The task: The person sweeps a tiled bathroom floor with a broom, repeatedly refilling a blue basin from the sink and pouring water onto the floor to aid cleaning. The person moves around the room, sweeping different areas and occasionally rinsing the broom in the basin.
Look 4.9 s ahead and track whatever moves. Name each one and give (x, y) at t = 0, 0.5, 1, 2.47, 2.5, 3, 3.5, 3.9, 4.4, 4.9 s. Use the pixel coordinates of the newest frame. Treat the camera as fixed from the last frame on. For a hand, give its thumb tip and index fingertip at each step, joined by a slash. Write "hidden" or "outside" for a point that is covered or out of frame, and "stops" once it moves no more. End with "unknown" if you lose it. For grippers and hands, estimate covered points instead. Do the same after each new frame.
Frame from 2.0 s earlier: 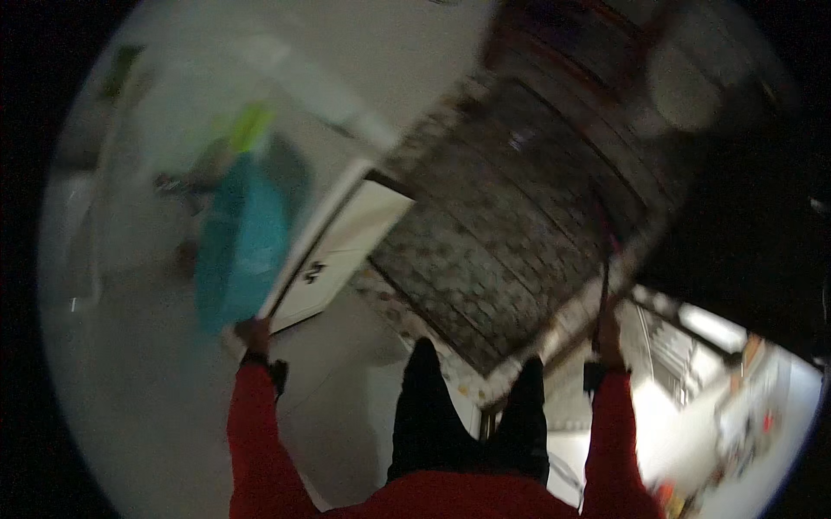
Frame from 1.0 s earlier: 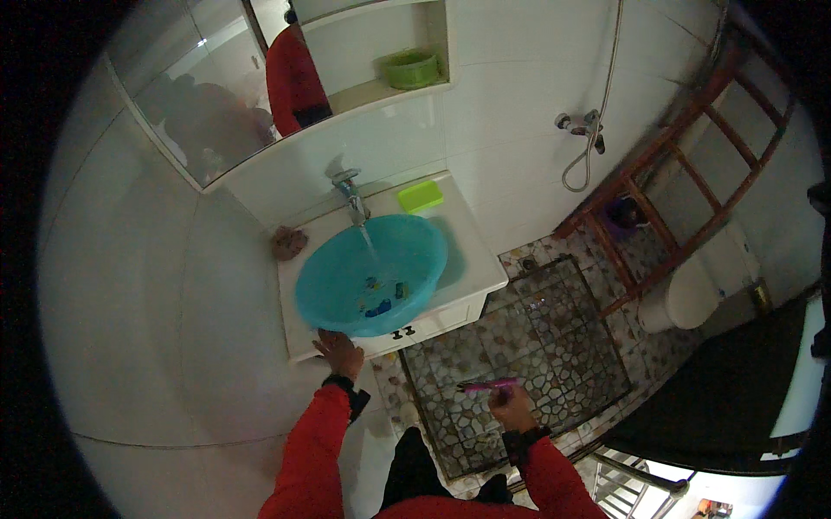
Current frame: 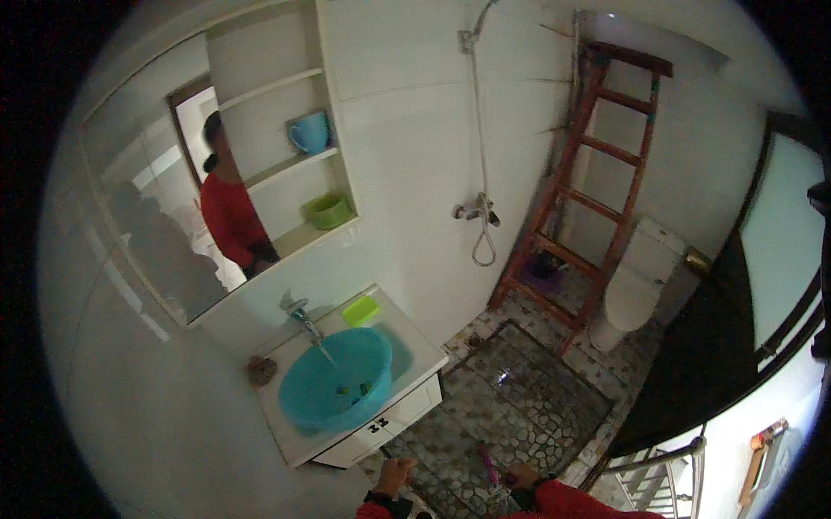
pink broom with metal handle: (491, 467) (501, 461) (513, 462) (536, 456) (541, 449) (510, 480) (548, 455) (563, 453) (552, 464) (507, 439)
left hand: (413, 461)/(411, 470) (400, 475)/(398, 470) (418, 486)/(416, 479) (424, 507)/(419, 499) (423, 509)/(418, 500) (429, 506)/(427, 497) (420, 516)/(417, 511) (424, 514)/(424, 506) (417, 489)/(409, 481) (494, 500)/(495, 504)
right hand: (508, 467)/(511, 471) (505, 494)/(505, 490) (509, 499)/(511, 502) (563, 478)/(561, 485) (569, 471)/(568, 477) (545, 511)/(542, 514) (566, 496)/(563, 498) (571, 506)/(566, 509) (548, 517)/outside outside

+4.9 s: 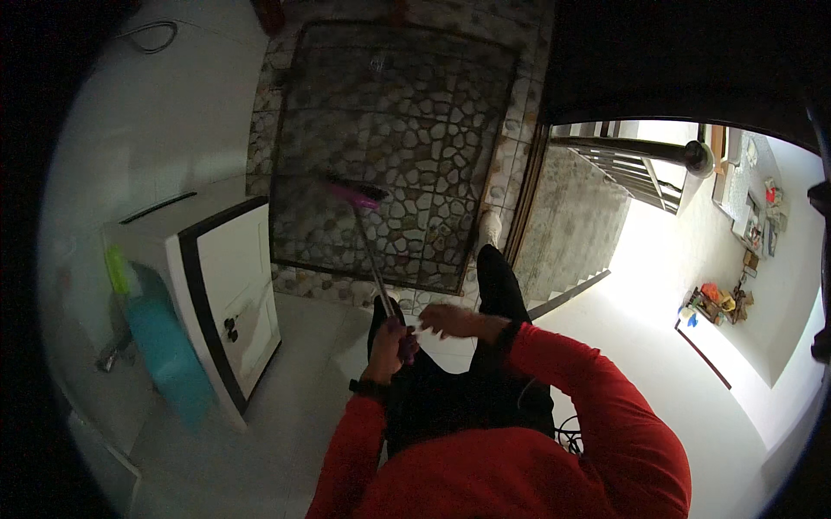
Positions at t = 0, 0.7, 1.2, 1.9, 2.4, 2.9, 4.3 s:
pink broom with metal handle: (358, 214) (351, 230) (342, 241) stops
left hand: (397, 321)/(405, 320) (406, 370)/(408, 365) (420, 374)/(420, 376) (413, 368)/(420, 372) (418, 372)/(420, 375) (417, 379)/(420, 380) (412, 371)/(417, 375)
right hand: (438, 328)/(435, 315) (485, 211)/(484, 208) (478, 228)/(477, 227) (476, 233)/(475, 232) (473, 242)/(474, 240) (483, 240)/(488, 239) (484, 232)/(486, 235)

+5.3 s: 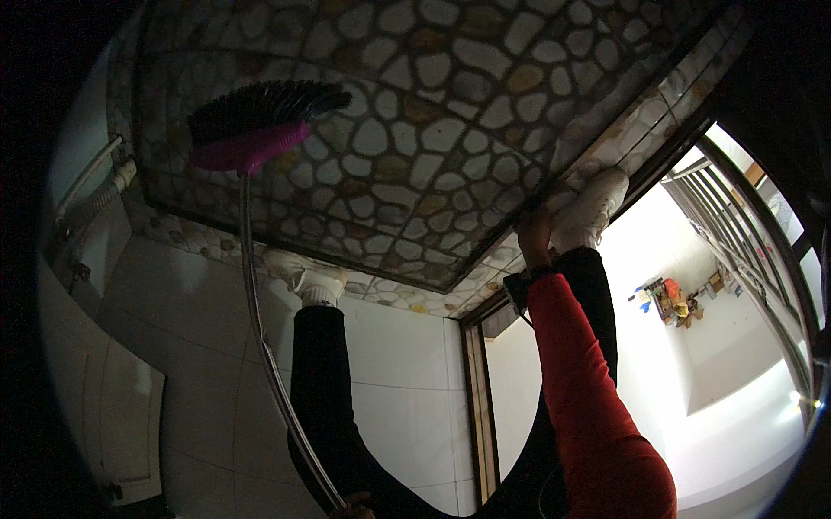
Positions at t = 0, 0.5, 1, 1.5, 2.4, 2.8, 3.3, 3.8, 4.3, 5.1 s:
left hand: (363, 504)/(367, 492) (364, 505)/(367, 491) (364, 506)/(367, 491) (362, 504)/(365, 491) (354, 500)/(359, 489) (347, 503)/(355, 488) (344, 505)/(354, 488) (352, 504)/(353, 487) stops
right hand: (520, 207)/(524, 201) (518, 217)/(529, 193) (503, 235)/(513, 233) (498, 234)/(504, 231) (486, 250)/(488, 247) (477, 264)/(490, 253) (470, 265)/(494, 253) (470, 270)/(491, 253) (470, 268)/(490, 259) (468, 270)/(487, 264)

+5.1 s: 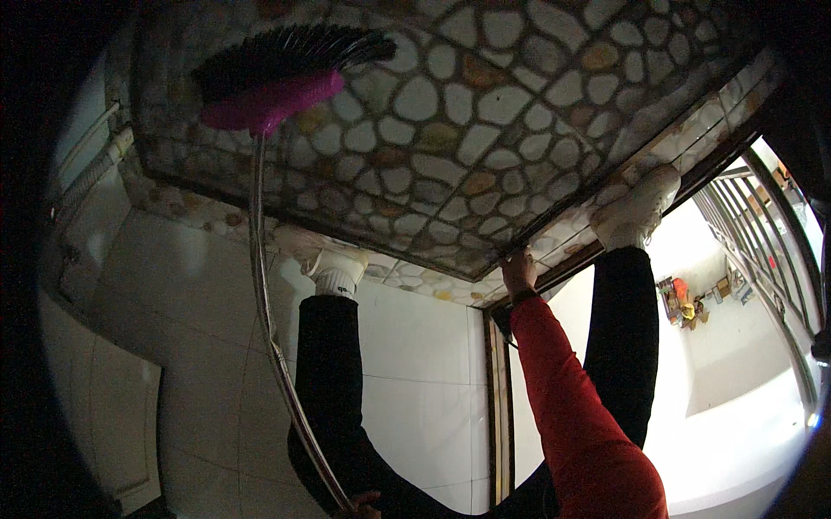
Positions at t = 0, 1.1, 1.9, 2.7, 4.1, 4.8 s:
blue plastic basin: hidden hidden hidden hidden outside (221, 438)
pink broom with metal handle: (258, 158) (267, 158) hidden hidden outside outside
left hand: (368, 512)/(374, 494) outside/(361, 500) unknown
right hand: (499, 258)/(519, 253) (451, 327)/(454, 312) unknown

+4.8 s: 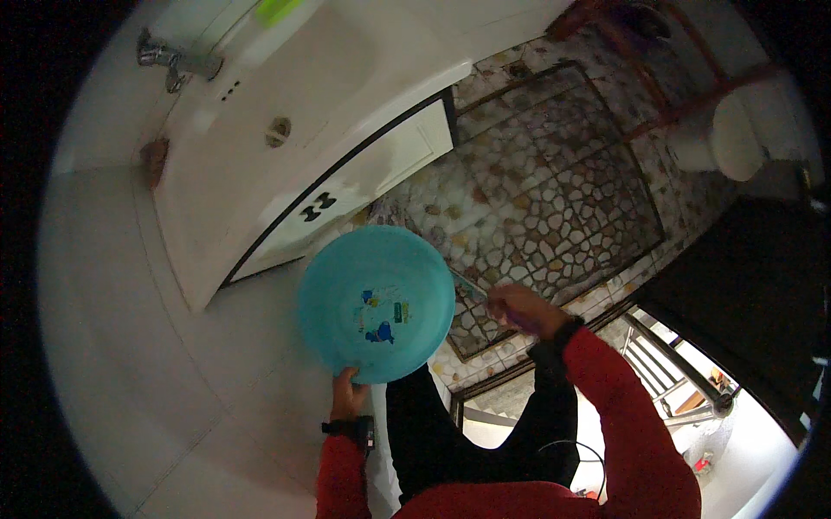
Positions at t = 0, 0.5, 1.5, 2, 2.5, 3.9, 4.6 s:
blue plastic basin: (375, 304) (374, 306) (397, 331) (411, 344) (429, 348) (464, 322) (503, 312)
pink broom with metal handle: (467, 284) (501, 178) (503, 346) (521, 294) (514, 335) (535, 340) (615, 280)
left hand: (353, 366)/(354, 357) (353, 374)/(354, 364) (364, 397)/(365, 389) (378, 393)/(372, 378) (396, 393)/(377, 367) (434, 357)/(397, 338) (480, 340)/(443, 315)
right hand: (492, 298)/(486, 304) (535, 271)/(529, 263) (541, 395)/(532, 379) (564, 408)/(562, 395) (558, 411)/(551, 398) (566, 436)/(560, 426) (612, 394)/(613, 375)

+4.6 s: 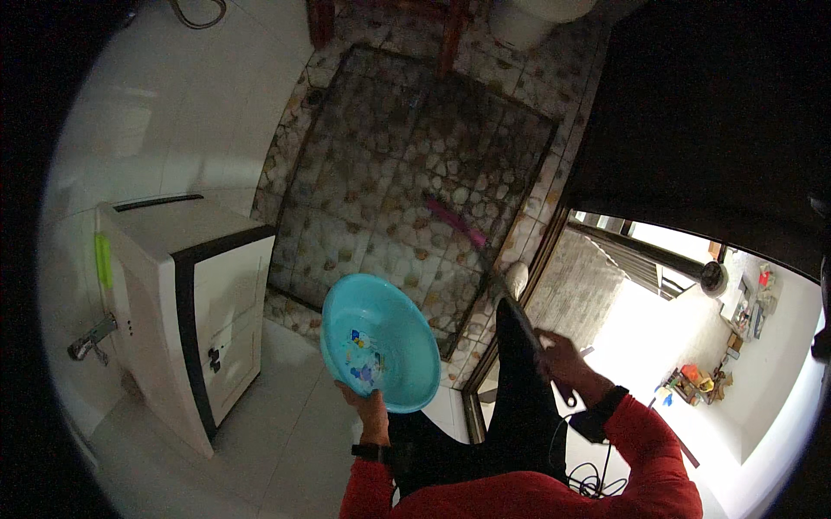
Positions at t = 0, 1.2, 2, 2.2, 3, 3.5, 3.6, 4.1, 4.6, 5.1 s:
blue plastic basin: (379, 343) (361, 358) (347, 357) (343, 359) (343, 359) (342, 357) (350, 357) (334, 371) (206, 413) (136, 388)
pink broom with metal handle: (473, 241) (420, 140) (369, 180) (309, 129) (354, 118) (459, 155) (468, 155) (322, 135) (430, 260) (362, 276)
left hand: (374, 376)/(341, 370) (363, 404)/(331, 398) (350, 404)/(321, 395) (348, 407)/(316, 400) (344, 405)/(313, 400) (344, 409)/(321, 401) (352, 415)/(332, 404) (336, 459)/(327, 445) (250, 497)/(240, 478) (183, 435)/(166, 422)
right hand: (537, 354)/(534, 331) (409, 186)/(408, 180) (382, 215)/(384, 219) (359, 156)/(365, 165) (359, 172)/(359, 167) (485, 211)/(477, 217) (457, 208)/(456, 213) (384, 177)/(391, 192) (492, 285)/(507, 297) (469, 335)/(484, 348)

